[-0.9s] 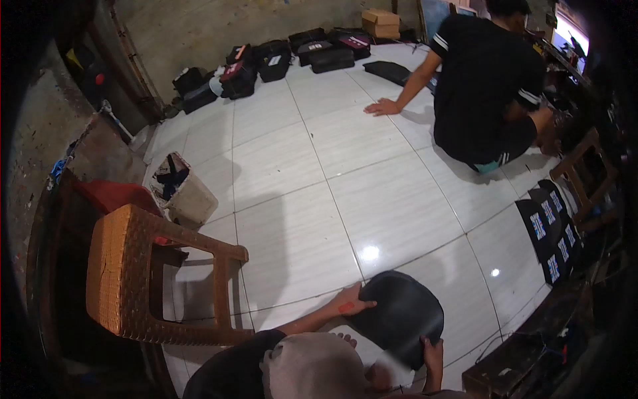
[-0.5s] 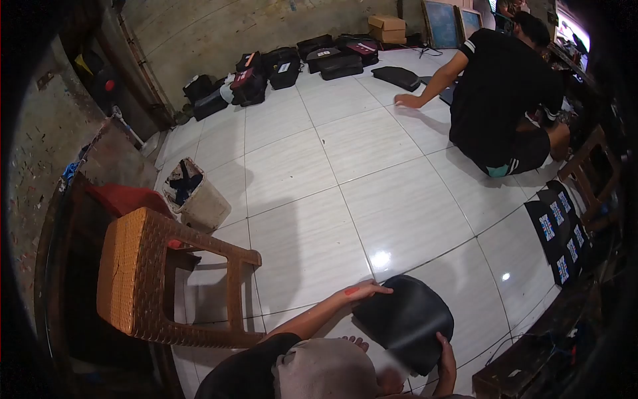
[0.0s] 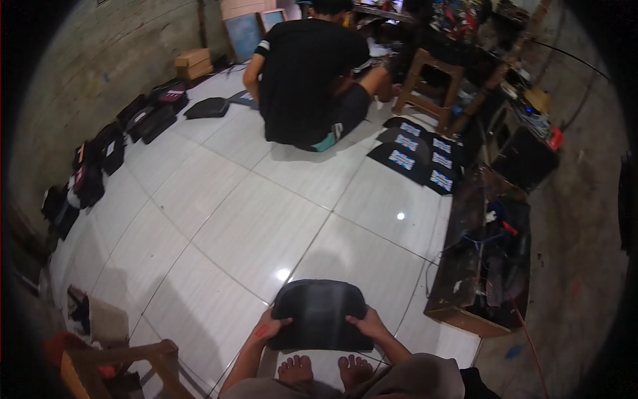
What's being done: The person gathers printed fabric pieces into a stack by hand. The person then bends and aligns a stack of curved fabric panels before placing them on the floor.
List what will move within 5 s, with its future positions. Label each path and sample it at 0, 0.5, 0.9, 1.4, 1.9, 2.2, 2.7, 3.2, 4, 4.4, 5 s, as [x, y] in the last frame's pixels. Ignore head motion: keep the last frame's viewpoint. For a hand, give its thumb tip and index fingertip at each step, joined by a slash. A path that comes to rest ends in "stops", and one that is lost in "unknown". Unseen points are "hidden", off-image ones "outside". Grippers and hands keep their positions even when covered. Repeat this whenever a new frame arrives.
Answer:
stack of black curved fabric panels: [319, 315] [327, 309] [325, 312] [322, 300] [315, 286] [314, 300] [312, 301] [312, 296] [341, 260] [339, 260] [276, 209]
left hand: [292, 319]/[287, 302] [294, 323]/[286, 308] [293, 315]/[282, 300] [293, 311]/[285, 295] [292, 306]/[282, 288] [289, 304]/[284, 295] [290, 303]/[284, 294] [293, 291]/[285, 282] [299, 234]/[283, 232] [191, 233]/[170, 235] [193, 236]/[172, 237]
right hand: [345, 313]/[352, 305] [352, 321]/[359, 310] [352, 324]/[363, 305] [354, 311]/[359, 297] [350, 311]/[357, 296] [344, 310]/[345, 297] [342, 308]/[345, 294] [346, 303]/[351, 293] [372, 269]/[381, 271] [367, 269]/[387, 271] [226, 159]/[231, 149]

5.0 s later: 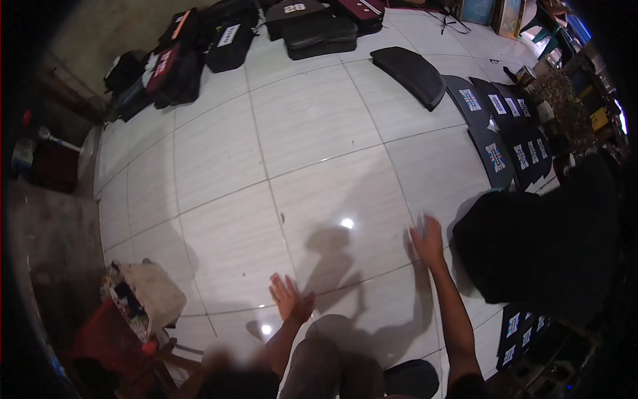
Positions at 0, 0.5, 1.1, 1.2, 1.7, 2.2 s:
left hand: [313, 291]/[285, 274] [318, 242]/[296, 220] [351, 97]/[323, 90] [351, 98]/[323, 91] [352, 91]/[322, 85] [353, 94]/[324, 86]
right hand: [412, 228]/[426, 213] [412, 167]/[435, 161] [412, 166]/[433, 158] [414, 160]/[433, 154] [373, 53]/[374, 45] [378, 61]/[379, 52]

